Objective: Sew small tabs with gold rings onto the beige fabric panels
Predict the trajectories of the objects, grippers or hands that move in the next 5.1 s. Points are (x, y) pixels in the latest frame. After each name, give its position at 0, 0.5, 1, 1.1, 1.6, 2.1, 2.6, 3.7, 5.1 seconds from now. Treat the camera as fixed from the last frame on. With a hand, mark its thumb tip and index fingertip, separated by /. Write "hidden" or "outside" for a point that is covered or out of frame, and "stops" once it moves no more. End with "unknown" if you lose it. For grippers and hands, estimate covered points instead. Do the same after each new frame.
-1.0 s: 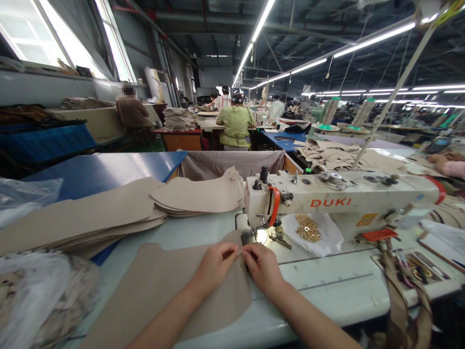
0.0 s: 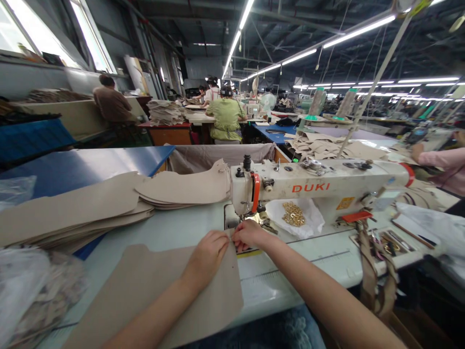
beige fabric panel: (163, 291) (163, 291) (163, 291) (163, 291) (163, 291) (163, 291) (163, 291) (166, 288) (184, 268)
small beige tab with gold ring: (231, 238) (234, 237) (234, 238) (234, 238) (234, 239) (234, 240) (233, 240) (234, 239) (244, 227)
left hand: (228, 243)/(231, 246) (229, 241)/(232, 248) (230, 240)/(233, 246) (231, 241)/(233, 246) (231, 240)/(234, 245) (232, 240)/(234, 246) (232, 239)/(233, 246) (233, 238)/(235, 244) (243, 230)/(247, 230)
right hand: (231, 242)/(232, 243) (236, 238)/(235, 244) (240, 261)/(238, 259) (237, 258)/(236, 257) (234, 256)/(234, 259) (234, 253)/(233, 254) (234, 255)/(234, 258) (234, 256)/(235, 258) (244, 244)/(245, 243)

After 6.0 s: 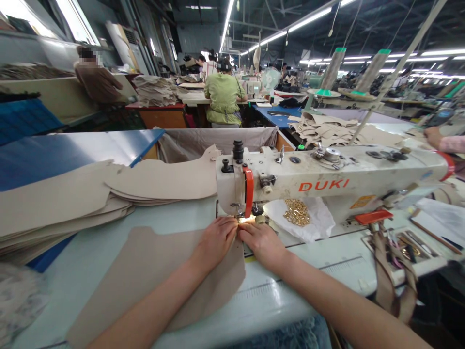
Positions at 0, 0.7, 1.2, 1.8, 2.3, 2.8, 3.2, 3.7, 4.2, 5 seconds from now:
beige fabric panel: (167, 273) (168, 276) (167, 276) (168, 271) (169, 271) (168, 269) (158, 284) (107, 310) outside (160, 184)
small beige tab with gold ring: (238, 225) (238, 225) (237, 226) (235, 225) (237, 223) (238, 221) (233, 224) (212, 232) (176, 221) (210, 156)
left hand: (237, 226)/(241, 228) (236, 227)/(241, 227) (232, 233)/(239, 232) (231, 231)/(239, 227) (233, 228)/(240, 225) (233, 227)/(239, 224) (220, 244)/(230, 235) (189, 261)/(200, 246) (38, 297)/(75, 261) (141, 199)/(127, 175)
right hand: (240, 239)/(240, 238) (241, 243)/(239, 240) (238, 247)/(238, 245) (238, 243)/(237, 241) (239, 240)/(236, 240) (238, 242)/(237, 240) (233, 258)/(230, 256) (207, 267)/(205, 267) (206, 272)/(196, 256) (211, 270)/(199, 269)

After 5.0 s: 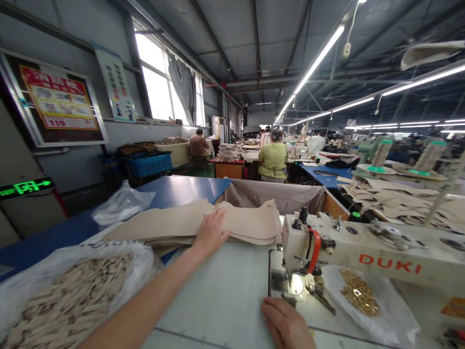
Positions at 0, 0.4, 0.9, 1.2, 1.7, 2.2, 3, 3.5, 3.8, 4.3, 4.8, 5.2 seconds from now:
beige fabric panel: (160, 221) (161, 219) (215, 298) (221, 311) (222, 313) (219, 314) (222, 297) (226, 291) stops
small beige fabric tab: hidden hidden hidden hidden hidden hidden (242, 287) (272, 301) (281, 289) (266, 266) (269, 265) (278, 283)
small gold ring: hidden hidden hidden hidden hidden hidden hidden hidden hidden hidden (349, 282) (302, 298)
left hand: (228, 230)/(224, 211) (182, 216)/(185, 219) (236, 336)/(244, 317) outside (99, 295)/(105, 299) unknown
right hand: (268, 317)/(258, 310) (268, 315)/(260, 308) (265, 329)/(259, 301) (268, 332)/(256, 317) (258, 345)/(248, 322) outside/(213, 343) outside (279, 303)/(271, 301) (298, 302)/(291, 302) (349, 286)/(349, 298) (356, 286)/(345, 276) (303, 305)/(303, 303)

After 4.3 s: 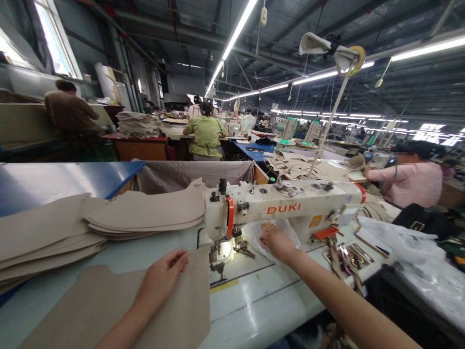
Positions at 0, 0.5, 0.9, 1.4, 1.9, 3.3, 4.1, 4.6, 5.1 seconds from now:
small beige fabric tab: (188, 254) (192, 252) (202, 265) (205, 264) (204, 266) (202, 273) (203, 276) (207, 273) (205, 273)
small gold ring: hidden (264, 236) (224, 268) (211, 266) (215, 260) (205, 273) (206, 276) (209, 273) (207, 273)
left hand: (189, 254)/(190, 256) (188, 255)/(190, 255) (199, 268)/(202, 268) (201, 266)/(203, 269) (202, 269)/(205, 272) (205, 272)/(205, 273) (200, 282)/(198, 282) (206, 277)/(200, 273) (205, 275)/(197, 274)
right hand: (264, 239)/(264, 248) (268, 237)/(261, 233) (225, 273)/(226, 272) (215, 269)/(218, 263) (212, 271)/(214, 260) (204, 273)/(207, 272) (209, 277)/(208, 281) stops

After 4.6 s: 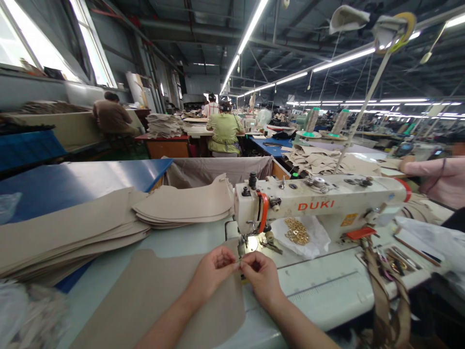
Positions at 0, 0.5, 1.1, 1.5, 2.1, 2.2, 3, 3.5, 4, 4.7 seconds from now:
beige fabric panel: (164, 296) (164, 296) (162, 302) (157, 322) stops
small beige fabric tab: (239, 263) (237, 262) (231, 251) (228, 260) (234, 256) (234, 257) (236, 257) (237, 258) stops
small gold ring: (240, 263) (239, 262) (234, 251) (228, 260) hidden hidden hidden hidden hidden hidden
left hand: (239, 266)/(233, 262) (238, 264)/(230, 263) (228, 259)/(229, 251) (224, 273)/(227, 257) (232, 261)/(236, 268) (232, 261)/(236, 268) (232, 260)/(236, 266) (232, 260)/(235, 266) (234, 258)/(236, 266) (236, 258)/(237, 266)
right hand: (241, 265)/(243, 269) (241, 265)/(239, 269) (247, 268)/(246, 273) (237, 264)/(238, 265) (237, 261)/(239, 265) (238, 260)/(239, 265) (243, 264)/(238, 266) (250, 281)/(246, 279) (237, 282)/(239, 282) (236, 282)/(236, 285)

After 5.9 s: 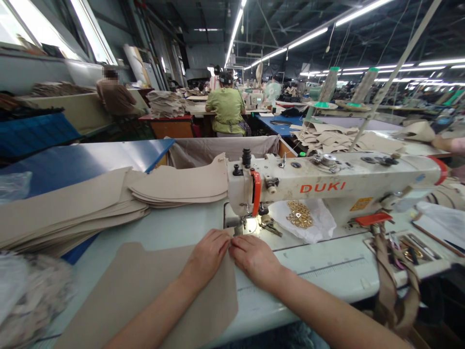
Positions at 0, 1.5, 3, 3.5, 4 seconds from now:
beige fabric panel: (155, 291) (179, 265) (178, 269) (180, 266) (181, 263)
small beige fabric tab: (230, 240) (244, 224) stops
left hand: (230, 240)/(233, 245) (244, 226)/(247, 228) unknown
right hand: (232, 255)/(229, 253) (246, 237)/(245, 236) (244, 247)/(242, 243) (243, 243)/(243, 242) (243, 241)/(241, 239)

